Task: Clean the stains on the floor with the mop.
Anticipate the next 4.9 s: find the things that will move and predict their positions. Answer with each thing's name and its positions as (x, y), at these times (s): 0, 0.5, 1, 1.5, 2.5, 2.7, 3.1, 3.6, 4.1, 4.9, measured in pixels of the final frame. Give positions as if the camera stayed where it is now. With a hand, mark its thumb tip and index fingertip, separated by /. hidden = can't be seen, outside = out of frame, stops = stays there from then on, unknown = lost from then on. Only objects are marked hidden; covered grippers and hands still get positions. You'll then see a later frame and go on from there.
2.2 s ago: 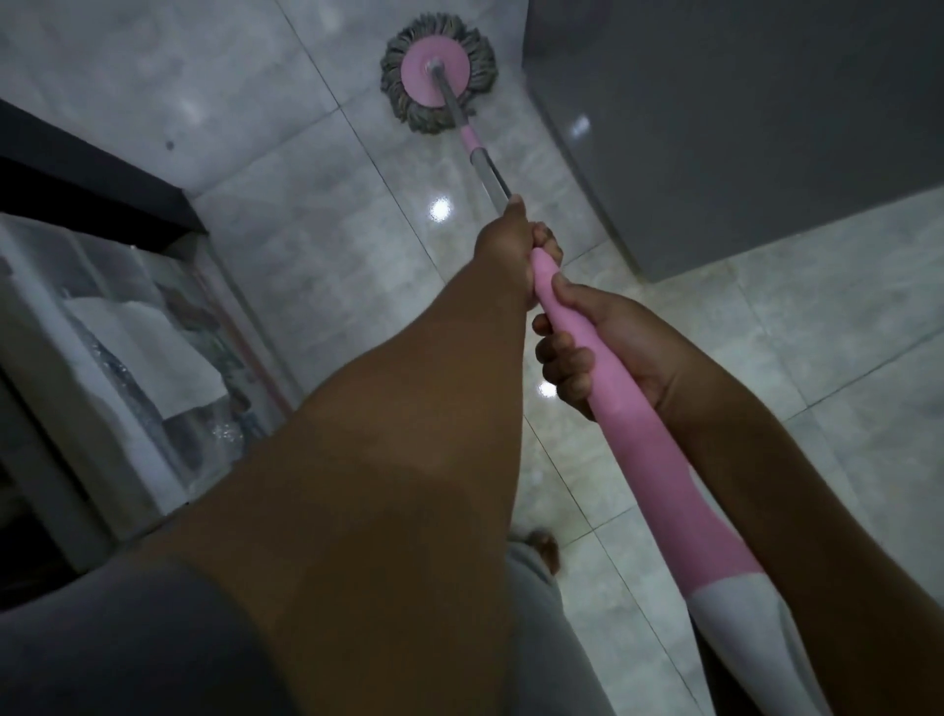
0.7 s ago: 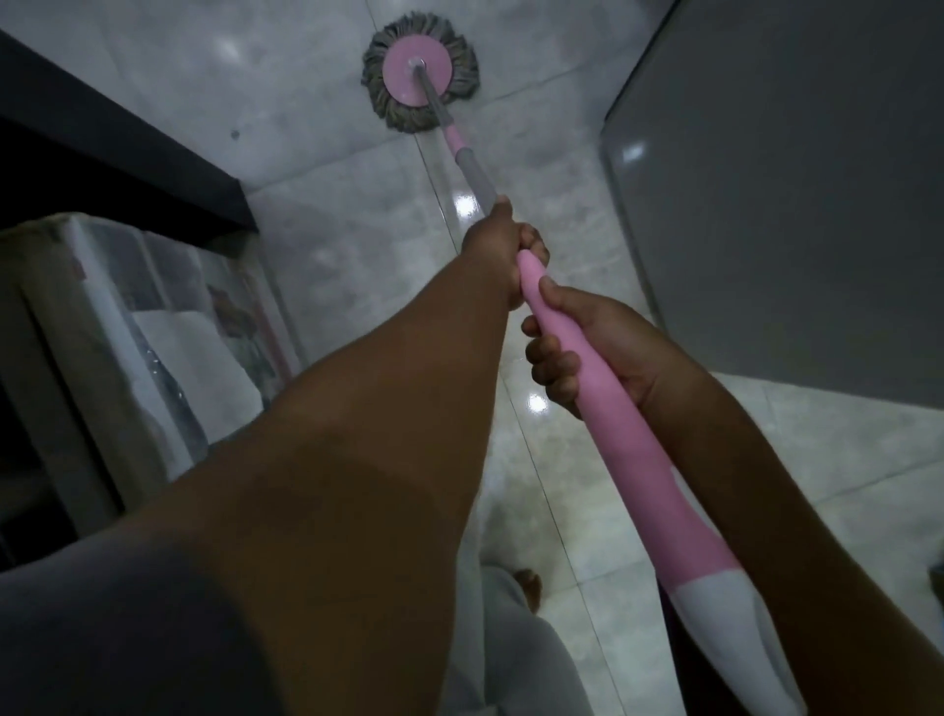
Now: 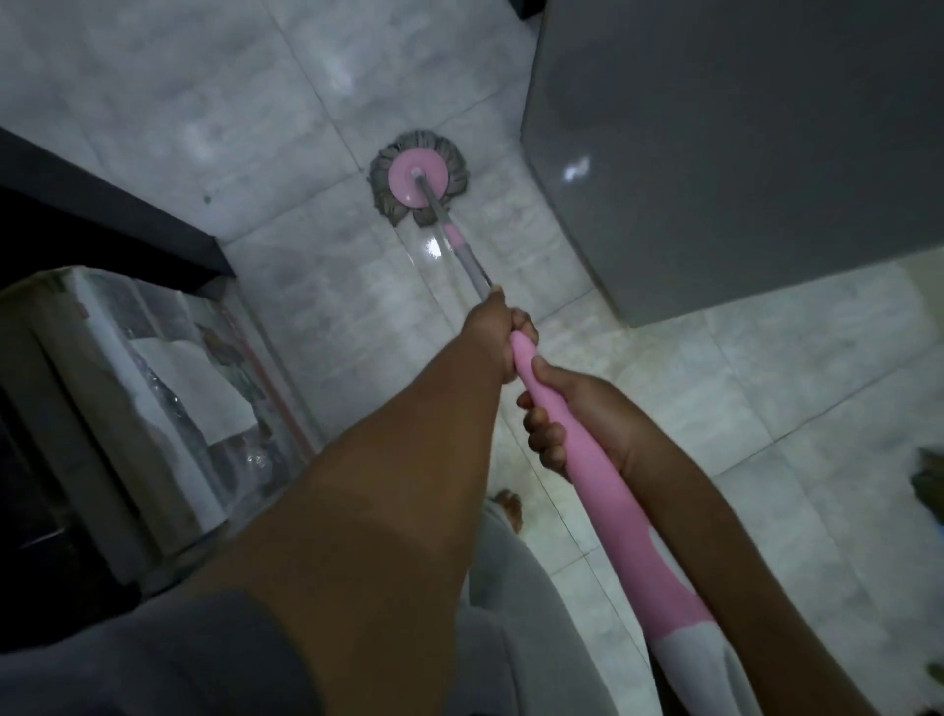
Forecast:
pink spin mop: (474, 269) (436, 124) (388, 4) (454, 125) outside outside outside outside outside outside
left hand: (504, 290)/(515, 314) (473, 168)/(478, 189) (431, 59)/(435, 74) (504, 181)/(502, 199) outside outside (453, 9)/(434, 6) outside outside outside
right hand: (524, 363)/(520, 405) (468, 206)/(459, 242) (415, 72)/(404, 105) (487, 206)/(469, 245) outside outside outside outside outside outside

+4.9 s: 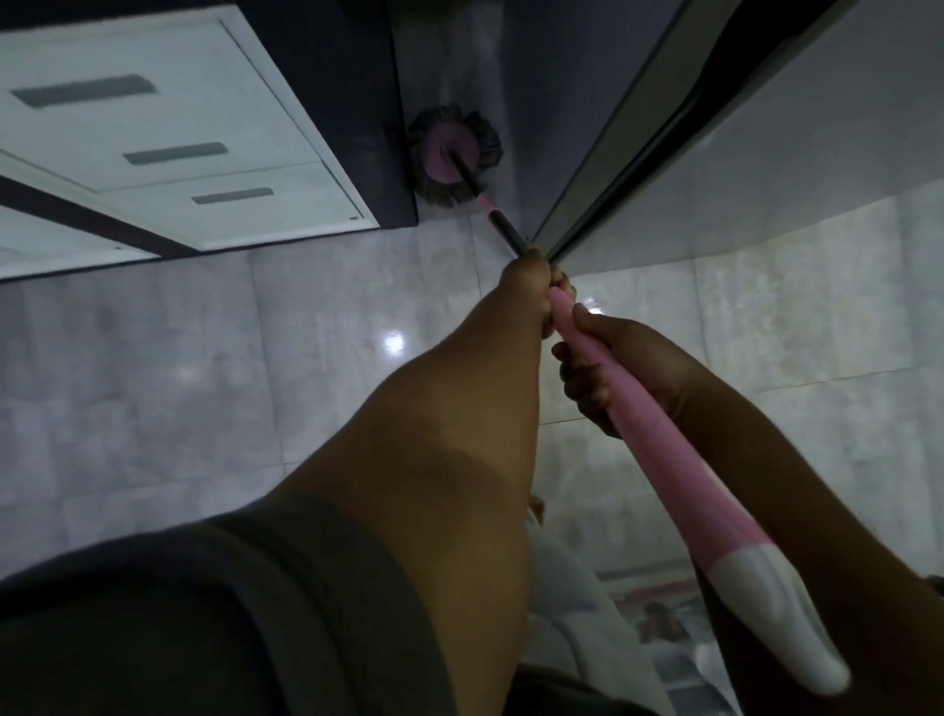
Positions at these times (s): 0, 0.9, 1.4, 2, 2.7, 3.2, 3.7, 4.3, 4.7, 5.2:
pink spin mop: (509, 232) (512, 276) (467, 99) (464, 278) (566, 579) (594, 471) (509, 575) (268, 534) (219, 498) (138, 476)
left hand: (547, 259)/(554, 274) (541, 300)/(541, 331) (492, 145)/(489, 153) (491, 295)/(483, 321) (579, 578)/(565, 614) (609, 485)/(595, 512) (535, 573)/(525, 609) (334, 512)/(334, 550) (308, 464)/(310, 500) (229, 429)/(248, 452)
right hand: (564, 310)/(557, 355) (542, 383)/(523, 419) (486, 168)/(471, 198) (475, 371)/(455, 408) outside (571, 573)/(540, 598) (486, 709)/outside (267, 682)/outside (239, 616)/(237, 697) (183, 559)/(203, 613)

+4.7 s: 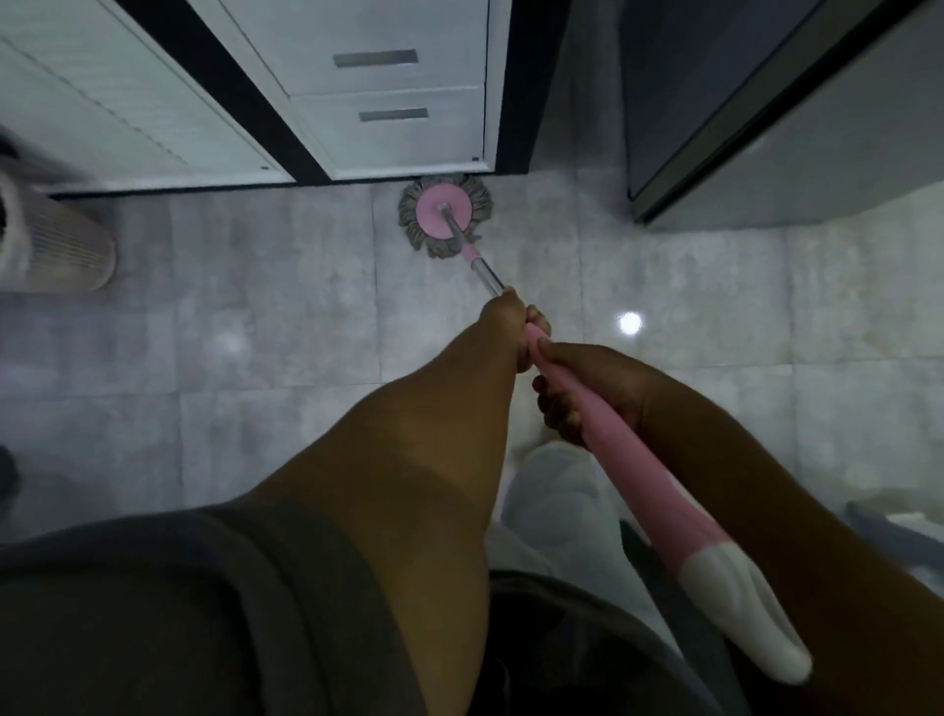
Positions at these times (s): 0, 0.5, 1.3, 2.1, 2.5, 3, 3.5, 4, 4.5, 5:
pink spin mop: (488, 276) (416, 258) (337, 217) (397, 264) (266, 291) (407, 311) (470, 355) (302, 382) (428, 391) (572, 423)
left hand: (519, 291)/(531, 311) (452, 258)/(472, 274) (378, 214)/(399, 217) (427, 252)/(454, 253) (296, 279)/(314, 278) (431, 295)/(455, 294) (491, 327)/(519, 327) (322, 357)/(338, 355) (440, 363)/(462, 361) (576, 388)/(609, 385)
right hand: (531, 343)/(545, 388) (481, 301)/(510, 331) (409, 229)/(437, 250) (488, 269)/(515, 288) (331, 297)/(360, 309) (492, 312)/(523, 329) (572, 351)/(604, 365) (362, 377)/(390, 384) (508, 385)/(541, 396) (687, 414)/(721, 424)

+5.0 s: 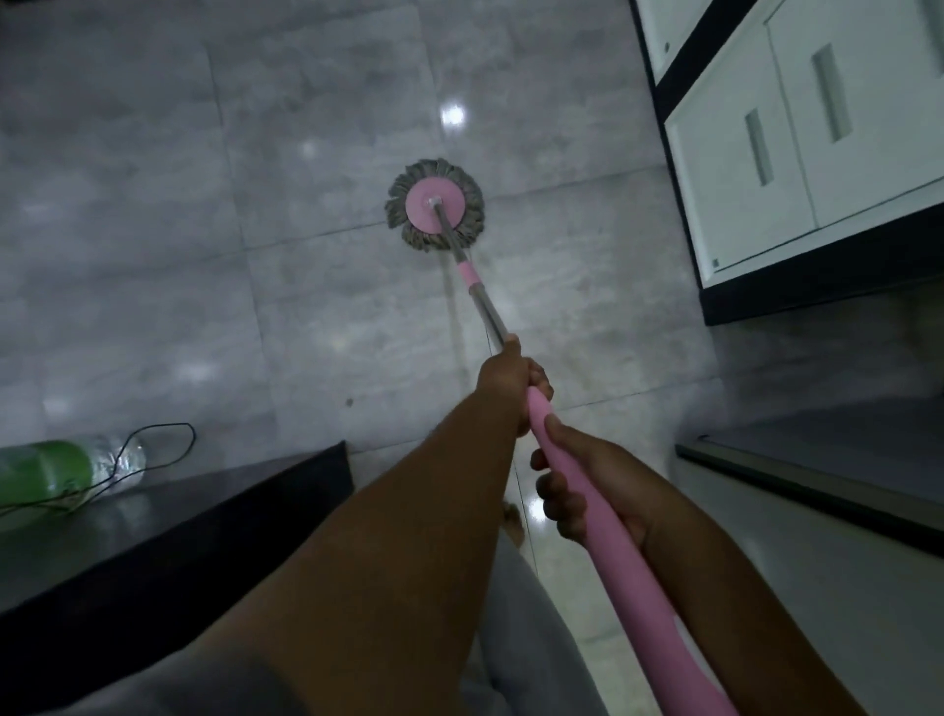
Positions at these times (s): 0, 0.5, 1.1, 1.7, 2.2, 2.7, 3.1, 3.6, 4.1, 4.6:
pink spin mop: (490, 313) (421, 192) (497, 392) (592, 526) (554, 371) (606, 582) outside (656, 523) (682, 534) outside
left hand: (521, 337)/(535, 367) (453, 211)/(462, 228) (526, 398)/(535, 430) (613, 527)/(623, 572) (568, 366)/(574, 394) (616, 561)/(628, 607) outside (660, 508)/(670, 544) (681, 513)/(692, 548) outside
right hand: (536, 423)/(530, 467) (450, 258)/(449, 295) (532, 502)/(523, 546) (635, 679)/(616, 711) (577, 453)/(570, 496) outside outside (696, 651)/(678, 690) (725, 656)/(705, 699) outside

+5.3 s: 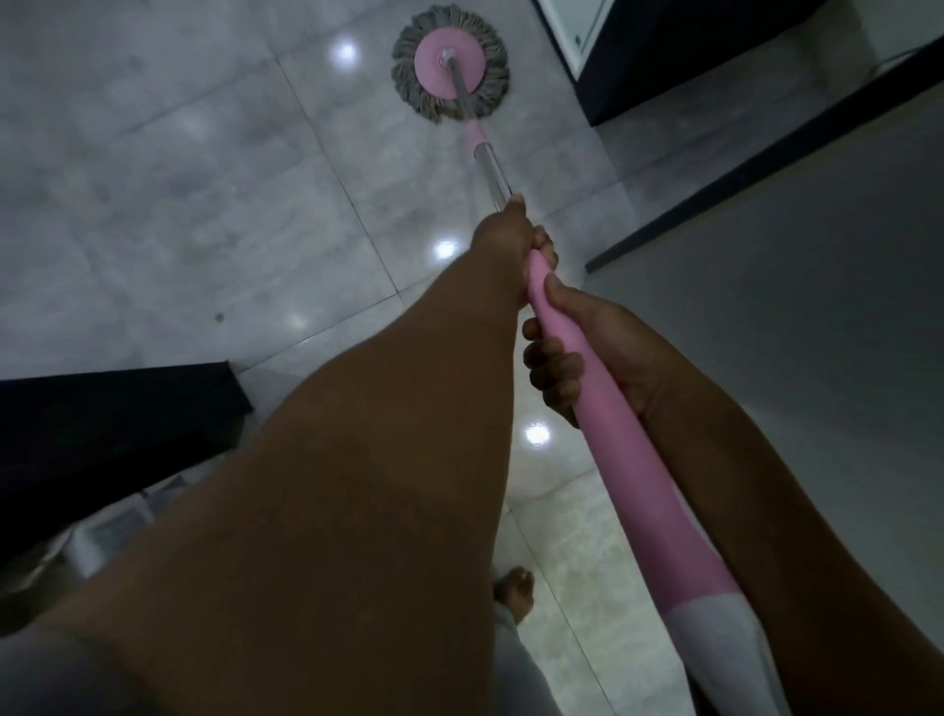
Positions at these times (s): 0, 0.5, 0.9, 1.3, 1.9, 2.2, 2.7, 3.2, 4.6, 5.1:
pink spin mop: (493, 174) (363, 342) (470, 655) (339, 511) (188, 383) (277, 539) (304, 626) (94, 401) (402, 660) outside
left hand: (526, 198)/(540, 228) (412, 336)/(432, 363) (514, 590)/(542, 645) (399, 472)/(424, 514) (257, 353)/(276, 379) (345, 483)/(370, 520) (371, 565)/(397, 612) (174, 370)/(189, 394) (447, 588)/(471, 639) (481, 632)/(507, 671)
right hand: (536, 282)/(530, 335) (430, 454)/(442, 504) outside (427, 648)/(443, 690) (258, 461)/(275, 511) (363, 651)/(381, 708) outside (174, 464)/(194, 512) outside outside

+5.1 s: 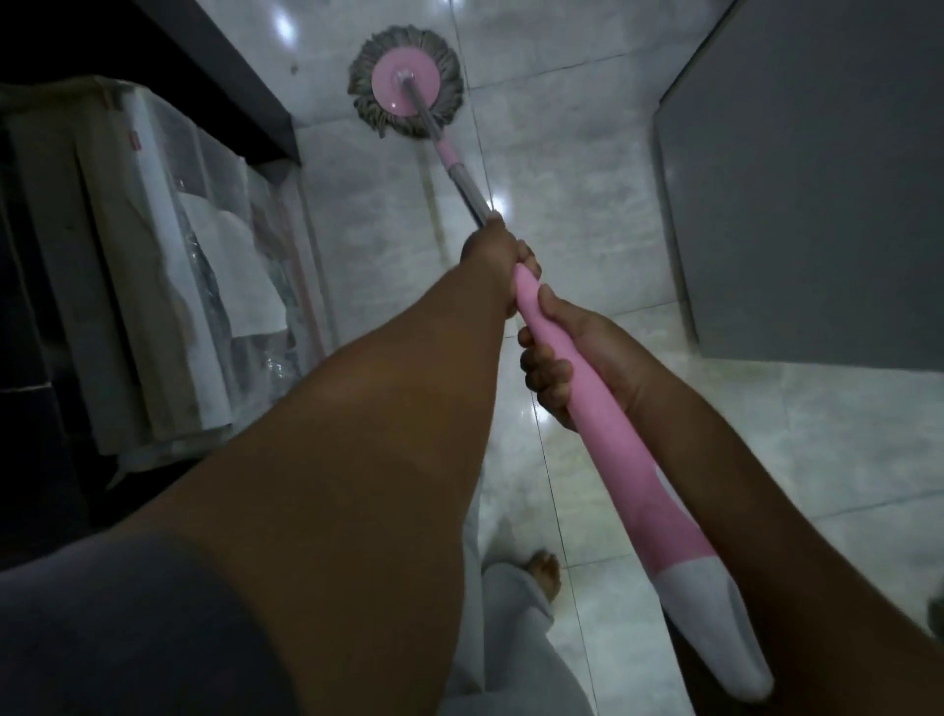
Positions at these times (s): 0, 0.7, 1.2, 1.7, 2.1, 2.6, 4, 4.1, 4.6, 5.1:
pink spin mop: (469, 193) (639, 525) (440, 367) (535, 530) outside (515, 579) outside outside outside outside
left hand: (505, 215)/(524, 244) (655, 509)/(675, 567) (473, 359)/(487, 396) (555, 489)/(575, 535) (687, 694)/outside (543, 540)/(563, 581) outside outside outside outside
right hand: (529, 291)/(525, 342) outside (484, 488)/(491, 547) (605, 668)/outside outside outside outside outside outside outside

